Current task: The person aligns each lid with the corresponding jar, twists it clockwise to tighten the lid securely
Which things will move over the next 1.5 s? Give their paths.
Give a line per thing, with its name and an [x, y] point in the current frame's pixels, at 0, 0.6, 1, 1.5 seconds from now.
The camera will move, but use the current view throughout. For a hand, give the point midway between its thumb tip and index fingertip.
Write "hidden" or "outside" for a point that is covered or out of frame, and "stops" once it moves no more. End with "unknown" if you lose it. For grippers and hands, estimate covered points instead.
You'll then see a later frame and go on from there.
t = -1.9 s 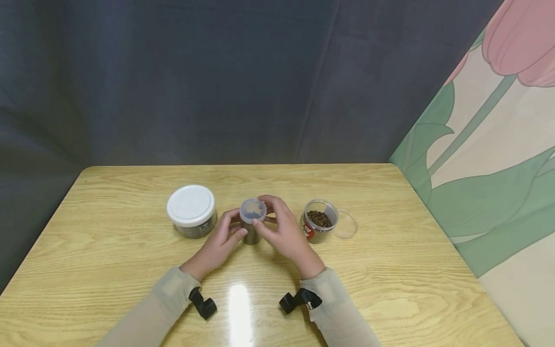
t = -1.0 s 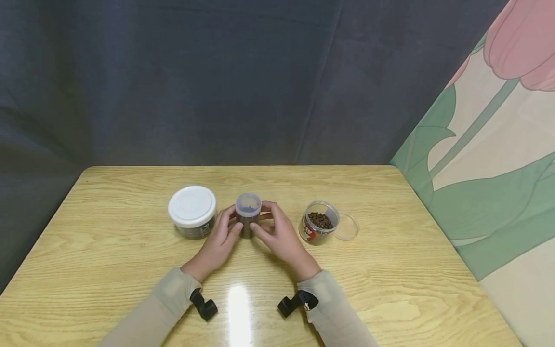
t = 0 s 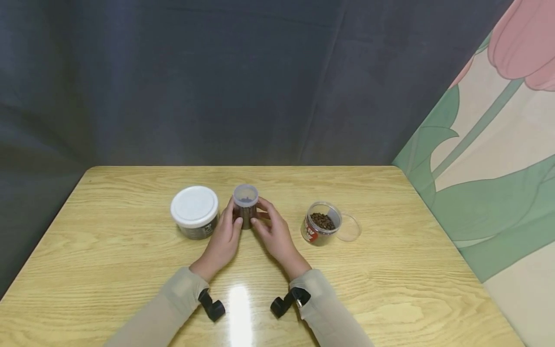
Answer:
right hand: [259, 209] [260, 211] [261, 208] [276, 193]

